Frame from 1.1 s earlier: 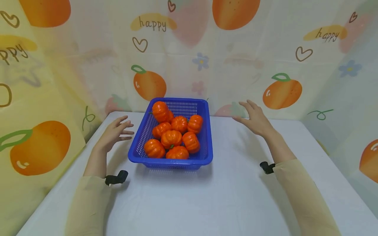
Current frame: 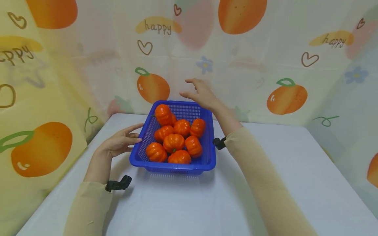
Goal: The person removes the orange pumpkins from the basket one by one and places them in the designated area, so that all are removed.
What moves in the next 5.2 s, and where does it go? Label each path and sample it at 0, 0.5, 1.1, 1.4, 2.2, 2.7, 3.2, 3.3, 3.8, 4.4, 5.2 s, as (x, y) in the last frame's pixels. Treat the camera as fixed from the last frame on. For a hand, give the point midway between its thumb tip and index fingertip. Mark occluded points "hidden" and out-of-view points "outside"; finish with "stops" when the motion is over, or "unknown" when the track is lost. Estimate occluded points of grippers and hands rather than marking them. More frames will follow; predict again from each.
small orange pumpkin: (163, 114) (163, 114) (162, 112) (165, 113) (182, 100) (204, 95) (223, 100) (226, 102) (243, 113) (246, 121) (242, 126)
right hand: (180, 87) (162, 94) (154, 109) (161, 113) (179, 97) (202, 92) (221, 97) (225, 99) (242, 110) (245, 119) (242, 123)

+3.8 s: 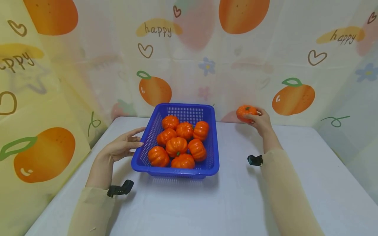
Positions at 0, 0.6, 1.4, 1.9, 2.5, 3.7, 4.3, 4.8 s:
small orange pumpkin: (247, 114) (250, 123) (246, 128) stops
right hand: (245, 111) (249, 120) (247, 125) (248, 122) (248, 102) (193, 113) (193, 128) (195, 131)

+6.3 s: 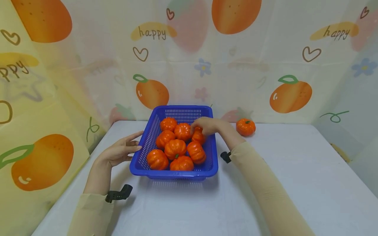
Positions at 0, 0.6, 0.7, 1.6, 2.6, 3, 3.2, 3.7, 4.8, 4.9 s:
small orange pumpkin: (198, 135) (197, 134) (197, 132) (201, 116) (245, 103) (267, 109) (271, 114) (275, 121) (269, 128) (269, 128)
right hand: (195, 134) (193, 133) (192, 132) (200, 114) (245, 103) (266, 109) (271, 113) (274, 120) (269, 128) (269, 126)

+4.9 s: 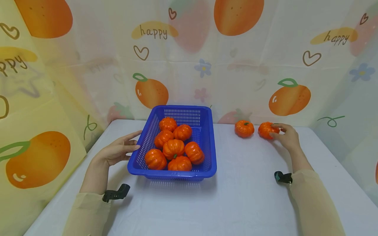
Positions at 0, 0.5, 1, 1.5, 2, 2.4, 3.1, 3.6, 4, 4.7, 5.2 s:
small orange pumpkin: (194, 153) (194, 153) (194, 153) (194, 153) (194, 153) (194, 153) (193, 153) (194, 153) (197, 143) (201, 127) (214, 120)
right hand: (267, 128) (266, 117) (243, 112) (216, 117) (192, 132) (184, 143) (187, 157) (188, 155) (190, 143) (195, 127) (207, 119)

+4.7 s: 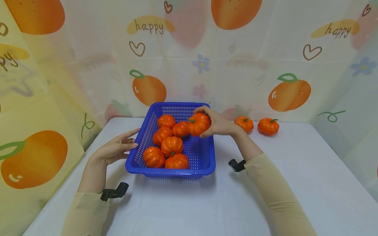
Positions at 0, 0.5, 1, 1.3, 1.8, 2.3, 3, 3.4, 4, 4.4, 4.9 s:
small orange pumpkin: (199, 125) (212, 117) (224, 116) (239, 114) (268, 113) (290, 113) (298, 124) (295, 130) stops
right hand: (193, 124) (206, 117) (218, 114) (235, 111) (263, 109) (288, 110) (298, 122) (296, 128) (296, 129) (301, 126) (296, 114)

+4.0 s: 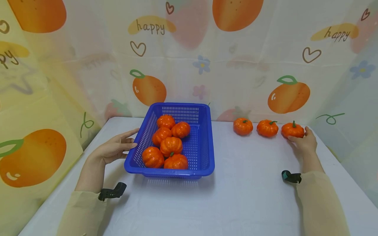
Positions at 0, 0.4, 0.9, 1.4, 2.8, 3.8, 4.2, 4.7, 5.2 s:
small orange pumpkin: (176, 163) (176, 163) (176, 163) (176, 163) (176, 163) (175, 162) (177, 162) (177, 159) (181, 149)
right hand: (296, 131) (300, 129) (296, 116) (270, 104) (186, 139) (171, 163) (173, 162) (172, 160) (175, 150)

